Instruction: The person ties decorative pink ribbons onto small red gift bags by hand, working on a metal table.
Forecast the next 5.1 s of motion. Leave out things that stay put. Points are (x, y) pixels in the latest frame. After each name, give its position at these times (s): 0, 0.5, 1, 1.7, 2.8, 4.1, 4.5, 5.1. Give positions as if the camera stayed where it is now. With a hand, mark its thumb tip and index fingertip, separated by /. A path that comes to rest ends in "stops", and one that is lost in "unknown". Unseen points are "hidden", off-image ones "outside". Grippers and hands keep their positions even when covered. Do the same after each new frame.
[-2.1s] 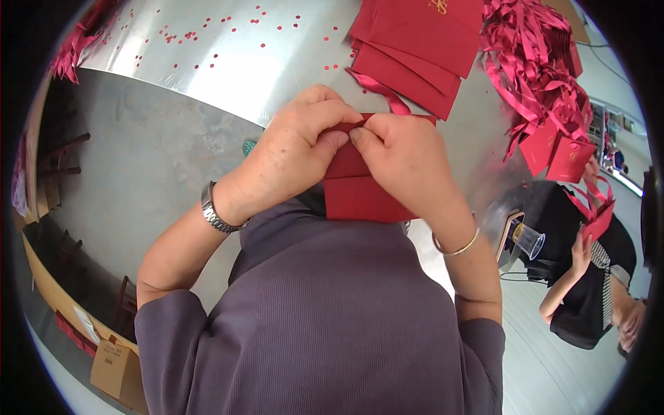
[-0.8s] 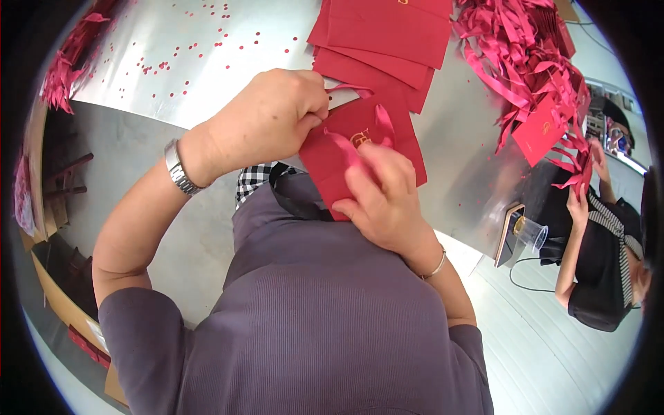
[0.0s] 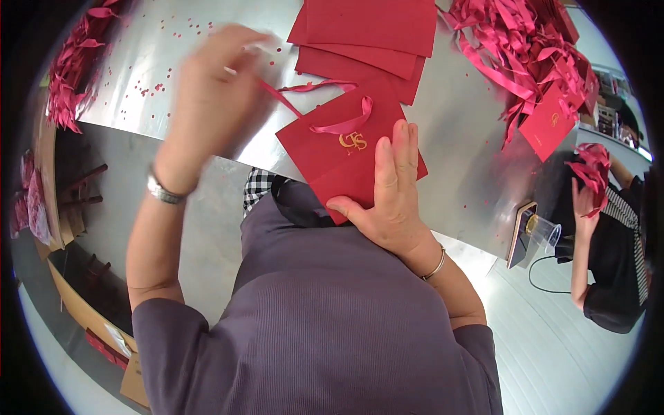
red gift bag with gold logo: (352, 148) (346, 151) (354, 152) (284, 116) (304, 174) (299, 186) (299, 176) (310, 175)
pink satin ribbon: (342, 124) (326, 109) (318, 114) (256, 126) (343, 97) (320, 96) (332, 88) (338, 94)
pink satin ribbon: (496, 75) (496, 75) (496, 75) (487, 84) (411, 119) (400, 110) (333, 131) (375, 156)
left hand: (251, 53)/(261, 33) (277, 49)/(281, 44) (282, 139)/(274, 132) (214, 35)/(220, 33) (305, 135)/(308, 126) (302, 132)/(308, 137) (227, 84)/(231, 86) (258, 161)/(254, 143)
right hand: (334, 201)/(383, 134) (331, 200)/(373, 126) (337, 199)/(370, 133) (460, 80)/(461, 80) (331, 139)/(338, 135) (313, 149)/(321, 121) (314, 153)/(324, 109) (389, 195)/(387, 138)

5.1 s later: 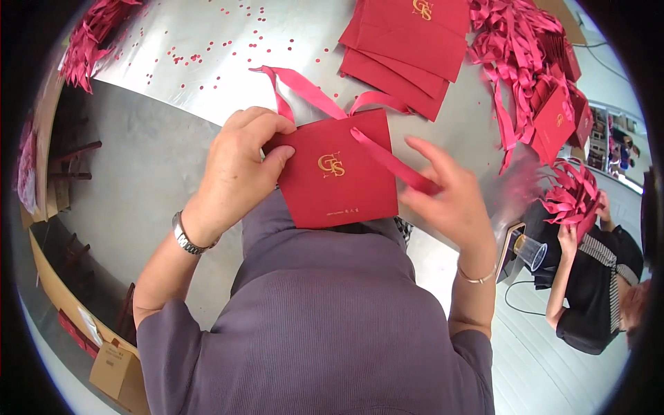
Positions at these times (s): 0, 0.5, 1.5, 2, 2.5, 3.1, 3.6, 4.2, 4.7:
red gift bag with gold logo: (336, 170) (365, 155) (373, 180) (381, 176) (376, 176) (391, 163) (380, 170) (377, 165) (378, 164)
pink satin ribbon: (373, 100) (389, 80) (430, 123) hidden hidden (427, 101) (413, 105) stops
pink satin ribbon: (392, 163) (442, 182) (417, 149) (408, 123) (420, 144) (400, 171) (377, 137) (382, 131) (392, 132)
left hand: (286, 149)/(286, 131) (314, 135)/(311, 124) (339, 149)/(346, 140) (329, 137)/(332, 131) (328, 129)/(333, 137) (337, 133)/(345, 130) (294, 36)/(305, 24) (347, 96)/(352, 89) (303, 85)/(304, 76)
right hand: (405, 198)/(409, 146) (471, 311)/(478, 244) (366, 157)/(375, 170) (340, 157)/(346, 156) (338, 165)/(349, 168) (374, 192)/(389, 192) (376, 209)/(422, 163) (374, 207)/(408, 165) (369, 208)/(401, 167)

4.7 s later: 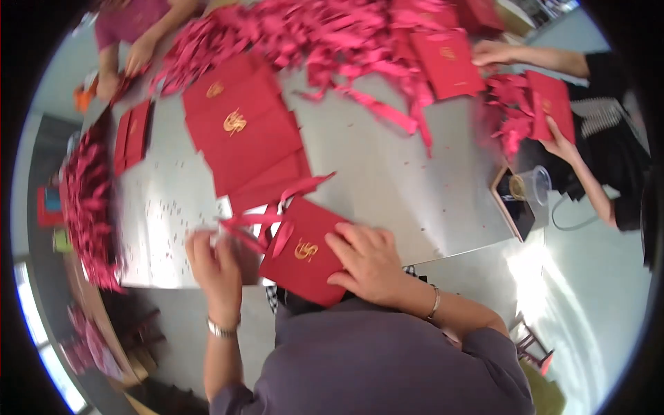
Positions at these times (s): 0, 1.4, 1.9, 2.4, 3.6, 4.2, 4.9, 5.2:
red gift bag with gold logo: (309, 251) (454, 94) (442, 96) stops
red gift bag with gold logo: (246, 133) (246, 133) (254, 138) (294, 226) (313, 245) (309, 253) stops
pink satin ribbon: (280, 239) (447, 65) (438, 63) (438, 63) hidden hidden hidden hidden
pink satin ribbon: (382, 109) (382, 109) (362, 89) (381, 145) (340, 173) (327, 185) (304, 225) (309, 227)
left hand: (225, 240)/(221, 235) (225, 209)/(222, 197) (236, 125)/(226, 100) (268, 209)/(258, 190) (293, 226)/(292, 208) (276, 214)/(287, 212) (228, 230)/(225, 219) (264, 255)/(259, 246)
right hand: (332, 282)/(329, 238) (456, 120)/(488, 106) (348, 103)/(351, 85) (379, 176)/(385, 165) (304, 213)/(311, 212) (297, 229)/(291, 206) (313, 238)/(297, 199) (332, 238)/(310, 200)

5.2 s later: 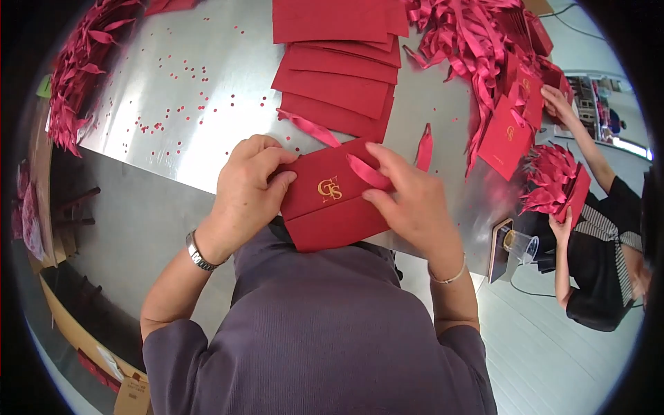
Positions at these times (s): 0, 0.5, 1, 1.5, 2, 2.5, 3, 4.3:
red gift bag with gold logo: (334, 195) (314, 191) (313, 184) (326, 183) (325, 175) (323, 184) (346, 195) (363, 191)
pink satin ribbon: (370, 173) (383, 195) (375, 171) (327, 145) (324, 139) (346, 148) (366, 157) (358, 119)
left hand: (288, 174)/(288, 162) (267, 168)/(261, 163) (272, 150)/(271, 149) (295, 146)/(291, 135) (292, 133)/(281, 123) (281, 136)/(276, 140) (315, 155)/(311, 146) (316, 169)/(316, 158)
right hand: (369, 194)/(374, 147) (459, 264)/(455, 230) (436, 191)/(435, 184) (317, 191)/(326, 180) (312, 188)/(316, 184) (315, 206)/(318, 199) (350, 198)/(356, 184) (335, 166)/(343, 174)

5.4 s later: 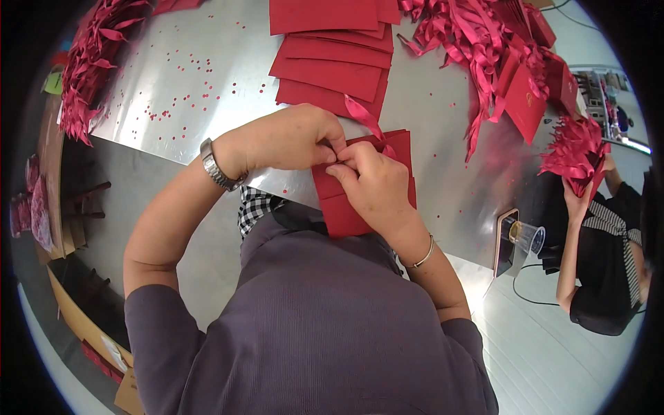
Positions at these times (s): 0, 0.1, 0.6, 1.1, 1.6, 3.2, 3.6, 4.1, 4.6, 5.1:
red gift bag with gold logo: (363, 185) (364, 185) (359, 180) (346, 174) (344, 174) (323, 193) (314, 207) (327, 174) (325, 184) (321, 193)
pink satin ribbon: (382, 143) (383, 144) (362, 185) (344, 155) (343, 152) (302, 153) (310, 137) (340, 122) (343, 110) (335, 114)
pink satin ribbon: hidden hidden hidden hidden hidden (459, 146) (431, 146) (408, 139) (405, 142) (406, 145)
left hand: (330, 156)/(339, 153) (327, 155)/(331, 152) (316, 149)/(318, 146) (256, 102)/(259, 98) (316, 109)/(332, 101) (285, 136)/(283, 125) (329, 133)/(325, 125) (289, 130)/(303, 98) (328, 151)/(329, 129) (326, 160)/(327, 149)
right hand: (327, 168)/(346, 158) (327, 169)/(345, 160) (369, 206)/(397, 174) (356, 212)/(393, 162) (358, 211)/(383, 169) (441, 193)/(452, 170) (360, 179)/(361, 174) (372, 174)/(375, 168) (369, 184)/(371, 178) (347, 174)/(355, 180)

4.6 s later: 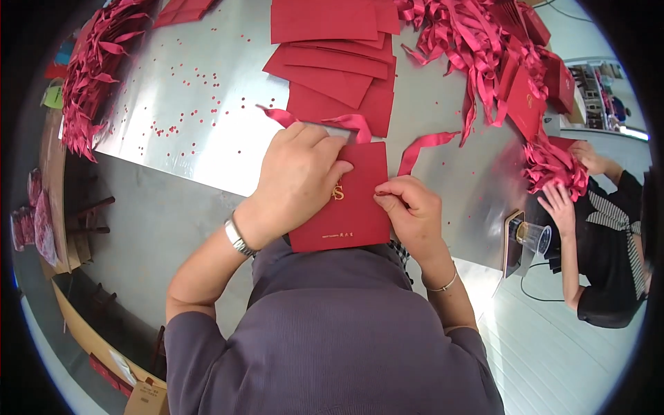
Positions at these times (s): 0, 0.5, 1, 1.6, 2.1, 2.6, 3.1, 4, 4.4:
red gift bag with gold logo: (338, 197) (334, 206) (335, 208) (336, 210) (331, 209) (333, 207) (335, 203) (340, 202) (346, 187)
pink satin ribbon: (413, 151) (415, 155) (410, 149) (414, 142) (410, 145) (360, 176) (377, 182) (424, 192) (405, 188)
left hand: (340, 165)/(340, 143) (337, 173)/(338, 162) (338, 179)/(343, 165) (340, 179)/(347, 166) (341, 162)/(351, 164) (298, 127)/(300, 121) (299, 173)/(298, 167) (309, 172)/(311, 158) (312, 161)/(313, 151)
right hand: (380, 195)/(382, 189) (359, 186)/(367, 192) (357, 182)/(371, 192) (355, 176)/(362, 181) (352, 182)/(368, 189) (347, 188)/(373, 189) (373, 198)/(386, 185) (501, 219)/(485, 200) (441, 184)/(429, 181)

